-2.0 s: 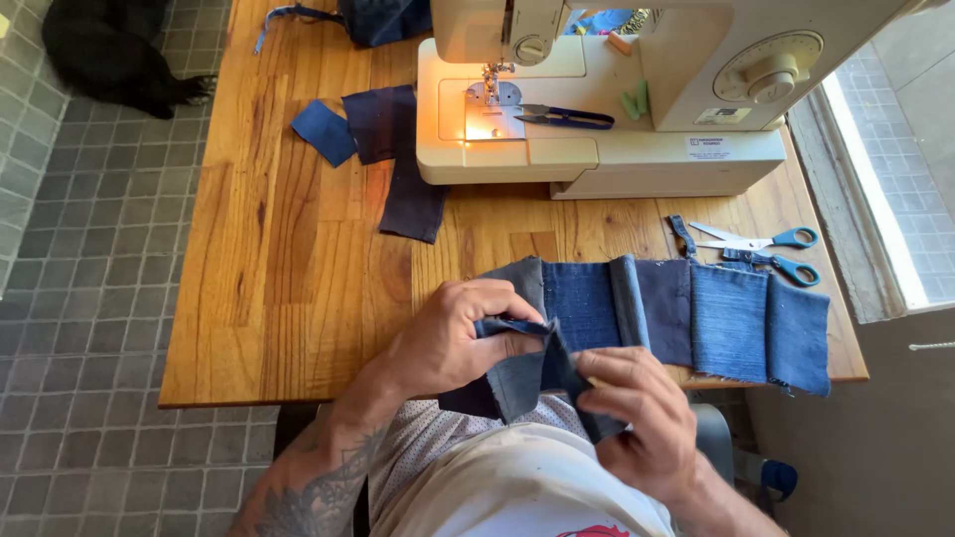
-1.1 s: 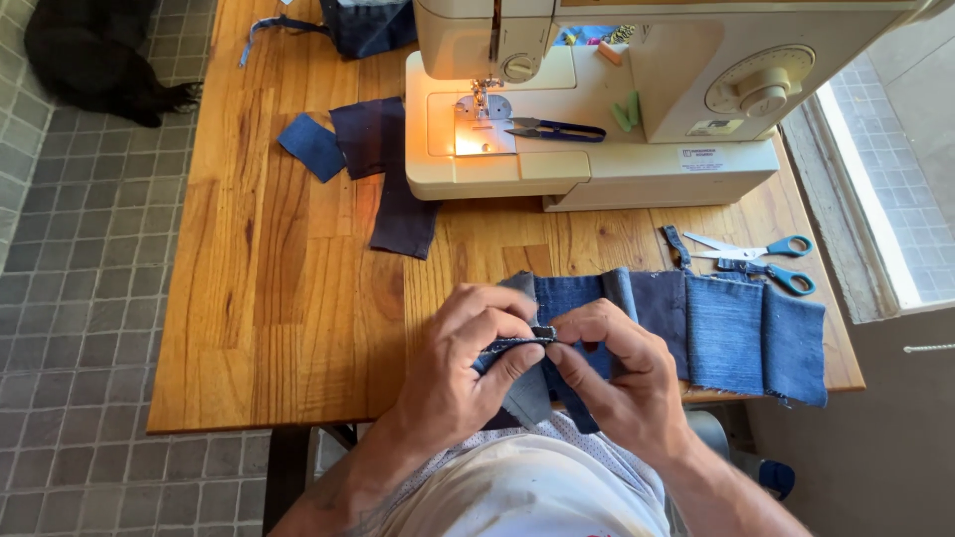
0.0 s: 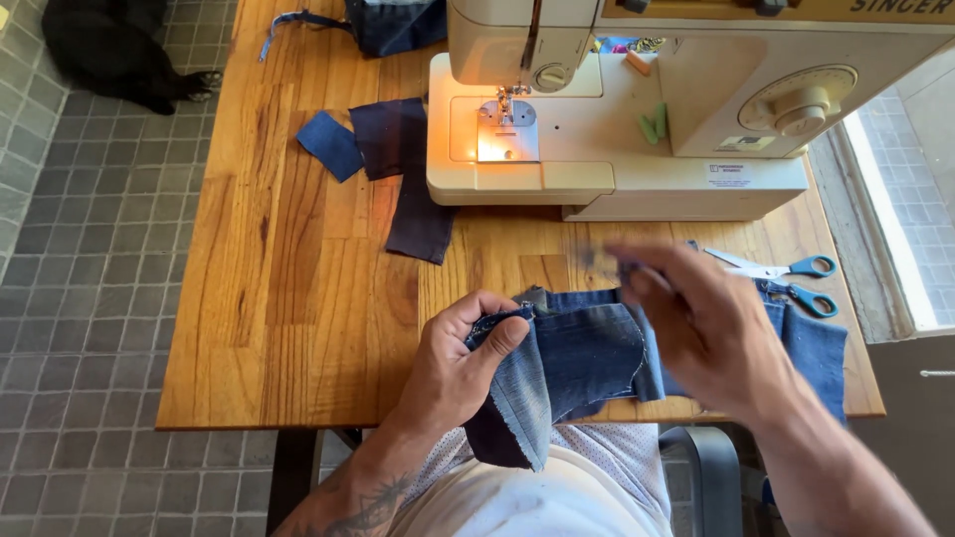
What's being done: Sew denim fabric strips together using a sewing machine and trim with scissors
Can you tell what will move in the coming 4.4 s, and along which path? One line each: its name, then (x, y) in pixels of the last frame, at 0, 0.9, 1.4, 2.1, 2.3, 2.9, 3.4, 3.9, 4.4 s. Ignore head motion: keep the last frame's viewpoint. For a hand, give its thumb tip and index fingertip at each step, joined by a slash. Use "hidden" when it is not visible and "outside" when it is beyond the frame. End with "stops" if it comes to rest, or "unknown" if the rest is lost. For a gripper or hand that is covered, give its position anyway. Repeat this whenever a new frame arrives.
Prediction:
blue-handled thread snips: (619, 268) (579, 331) (580, 329) (621, 294) (622, 290) (665, 272) (619, 393) (625, 396) (601, 386)
small stitched denim patch piece: (534, 373) (531, 388) (534, 388) (539, 384) (546, 397) (547, 368) (560, 387) (561, 394) (564, 401)
left hand: (521, 324)/(520, 324) (529, 332)/(529, 325) (533, 333)/(529, 327) (542, 327)/(540, 330) (552, 351)/(550, 350) (531, 332)/(517, 342) (537, 398)/(502, 390) (543, 429)/(495, 404) (545, 430)/(502, 404)
right hand: (637, 280)/(616, 245) (579, 354)/(589, 319) (590, 350)/(592, 326) (577, 331)/(586, 337) (571, 325)/(582, 325) (659, 292)/(624, 292) (629, 416)/(581, 401) (625, 419)/(616, 355) (627, 401)/(600, 351)

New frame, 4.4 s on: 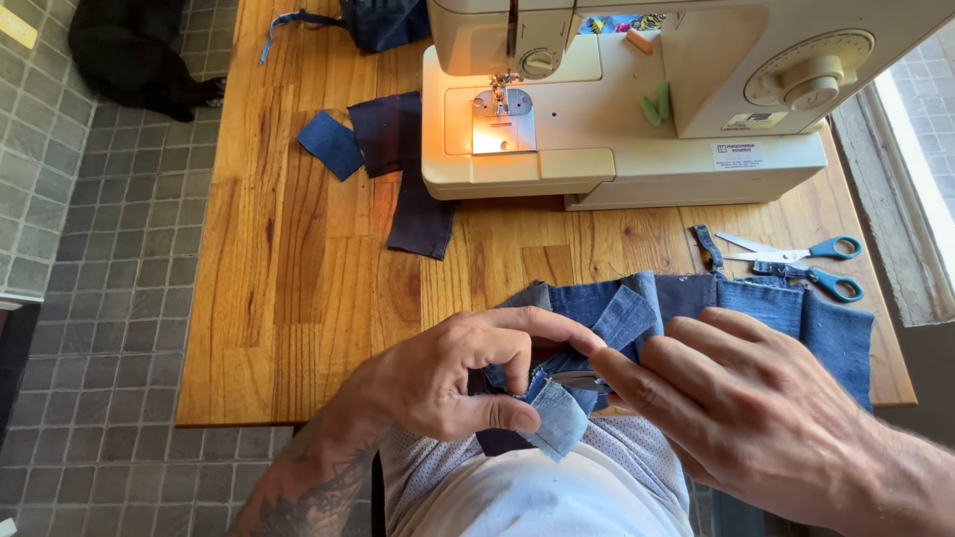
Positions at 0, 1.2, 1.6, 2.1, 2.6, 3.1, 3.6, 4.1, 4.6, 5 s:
blue-handled thread snips: (595, 382) (589, 386) (629, 360) (628, 351) (669, 345) (657, 366) (628, 390) (623, 378) (618, 375) (639, 348)
small stitched denim patch piece: (558, 397) (556, 406) (552, 405) (538, 397) (568, 411) (571, 419) (574, 413) (571, 408) (575, 410) (585, 410)
left hand: (537, 427)/(496, 401) (545, 427)/(506, 402) (539, 422)/(521, 400) (545, 371)/(544, 371) (584, 373)/(580, 370) (578, 372)/(573, 371) (572, 367)/(568, 360) (569, 362)/(564, 361) (573, 366)/(567, 364) (585, 370)/(576, 365)
right hand: (627, 396)/(598, 345) (612, 391)/(594, 355) (627, 385)/(622, 335) (574, 380)/(575, 377) (605, 371)/(610, 365) (596, 385)/(603, 371) (591, 384)/(592, 390) (628, 408)/(632, 355) (628, 402)/(630, 355) (592, 357)/(591, 355)

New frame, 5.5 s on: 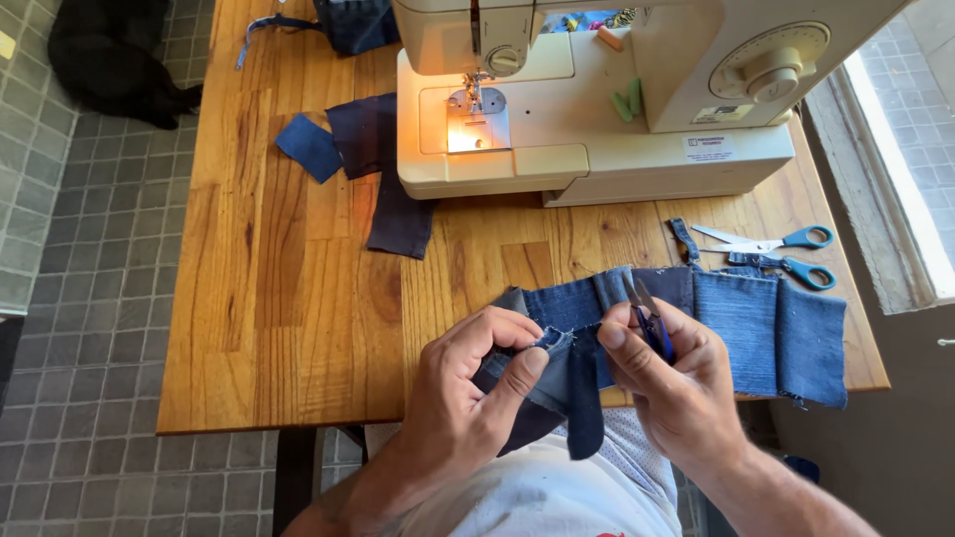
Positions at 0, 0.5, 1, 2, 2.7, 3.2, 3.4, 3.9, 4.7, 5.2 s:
blue-handled thread snips: (649, 321) (629, 337) (610, 368) (658, 337) (662, 320) (649, 340) (650, 341) (642, 376) (626, 399) (659, 383)
small stitched denim patch piece: (555, 380) (555, 391) (561, 404) (564, 403) (572, 384) (585, 402) (582, 408) (570, 425) (570, 433) (576, 446)
left hand: (539, 352)/(533, 354) (543, 352)/(544, 349) (541, 353)/(544, 347) (543, 353)/(540, 355) (552, 356)/(546, 359) (594, 383)/(574, 372) (588, 378)/(578, 372) (570, 381)/(568, 379) (568, 394)/(552, 404) (583, 421)/(568, 414)
right hand: (607, 333)/(605, 343) (629, 373)/(633, 321) (613, 396)/(623, 351) (658, 364)/(671, 328) (620, 337)/(623, 339) (617, 353)/(619, 359) (613, 349)/(616, 346) (640, 404)/(639, 357) (624, 422)/(638, 386) (597, 389)/(604, 376)

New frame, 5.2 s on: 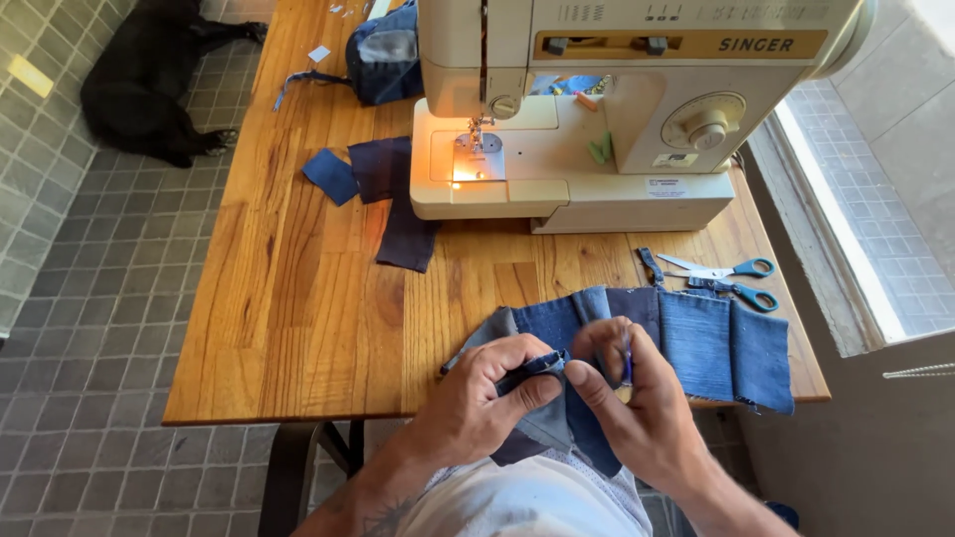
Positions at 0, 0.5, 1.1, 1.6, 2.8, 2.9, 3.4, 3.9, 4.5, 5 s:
blue-handled thread snips: (625, 362) (682, 315) (623, 366) (605, 397) (609, 352) (620, 341) (678, 357) (663, 389) (625, 329) (630, 366)
small stitched denim patch piece: (555, 415) (570, 414) (550, 408) (547, 415) (550, 416) (552, 416) (563, 403) (551, 414) (556, 414) (548, 393)
left hand: (560, 381)/(549, 388) (567, 380)/(561, 384) (547, 369)/(546, 381) (545, 378)/(540, 387) (548, 377)/(538, 389) (554, 377)/(545, 387) (550, 375)/(557, 369) (548, 391)/(555, 380) (552, 384)/(549, 380) (552, 366)/(534, 385)
right hand: (573, 368)/(580, 360) (602, 362)/(654, 362) (630, 392)/(631, 336) (596, 412)/(614, 380) (590, 371)/(609, 363) (603, 350)/(608, 369) (593, 361)/(647, 373) (574, 379)/(639, 392) (585, 343)/(617, 356) (631, 387)/(629, 358)

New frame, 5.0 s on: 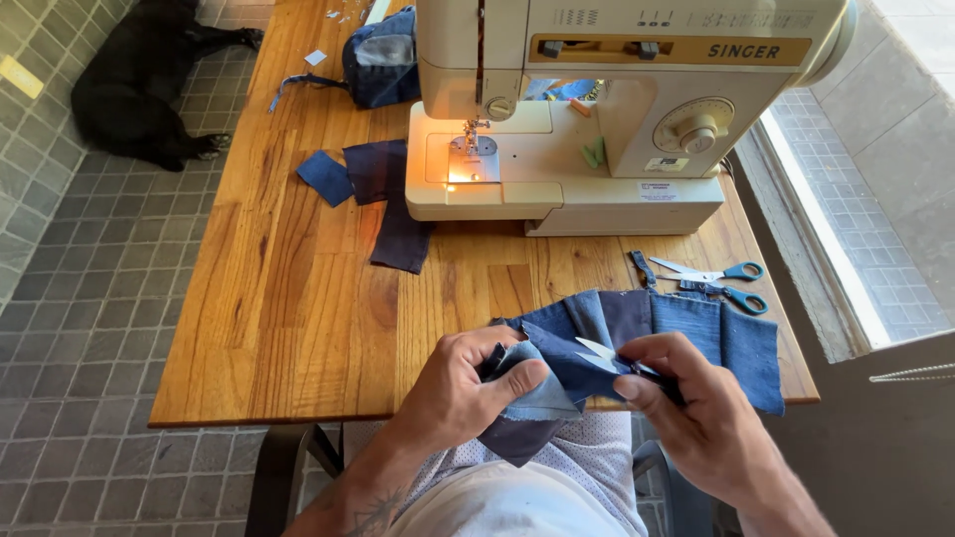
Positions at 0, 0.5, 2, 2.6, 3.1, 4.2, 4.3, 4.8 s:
blue-handled thread snips: (624, 365) (600, 380) (584, 384) (607, 352) (606, 348) (624, 306) (615, 297) (608, 356)
small stitched denim patch piece: (543, 391) (543, 404) (542, 407) (545, 405) (558, 421) (556, 398) (556, 391) (547, 390)
left hand: (547, 364)/(529, 384) (549, 386)/(543, 388) (552, 391)/(534, 396) (549, 392)/(536, 380) (572, 395)/(563, 386) (560, 378)/(561, 365) (558, 374)/(558, 363) (556, 362)/(554, 363)
right hand: (625, 386)/(623, 358) (600, 405)/(606, 363) (591, 403)/(590, 367) (601, 379)/(605, 340) (560, 373)/(571, 381) (593, 322)/(590, 325) (620, 317)/(594, 300) (609, 377)/(611, 335)

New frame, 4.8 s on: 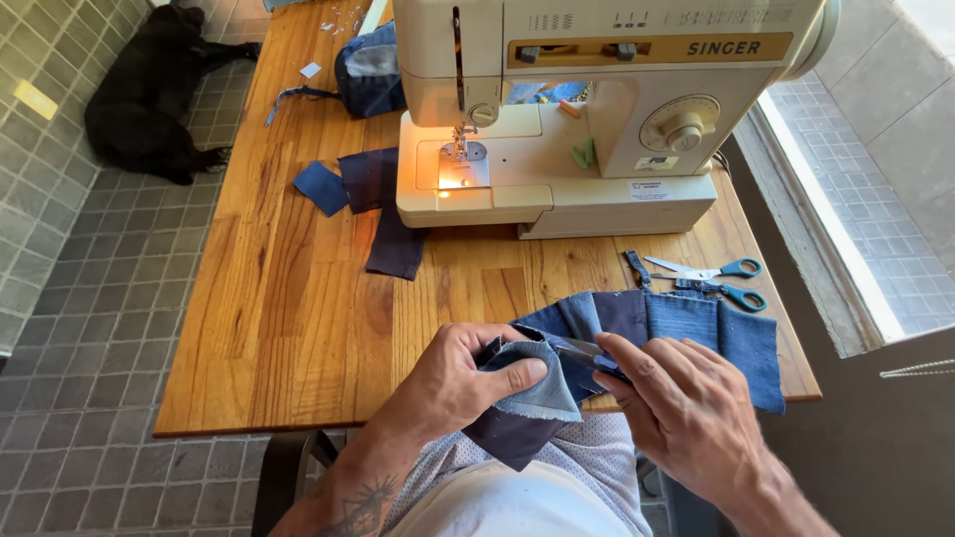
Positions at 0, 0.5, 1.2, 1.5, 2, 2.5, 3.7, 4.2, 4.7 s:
blue-handled thread snips: (597, 358) (592, 363) (591, 373) (587, 376) (622, 329) (652, 337) (626, 400) (610, 394) (595, 394)
small stitched denim patch piece: (537, 394) (540, 392) (537, 399) (536, 398) (545, 411) (558, 405) (545, 428) stops
left hand: (545, 366)/(545, 366) (549, 369)/(547, 371) (545, 373)/(545, 374) (545, 374)/(547, 377) (557, 398)/(555, 389) (556, 390)/(550, 379) (551, 400)/(545, 404) stops
right hand: (598, 380)/(598, 338) (595, 385)/(599, 341) (594, 394)/(596, 352) (592, 398)/(594, 357) (589, 345)/(622, 355) (589, 363)/(634, 362) (609, 457)/(638, 367) (603, 414)/(616, 376) (595, 418)/(609, 385)

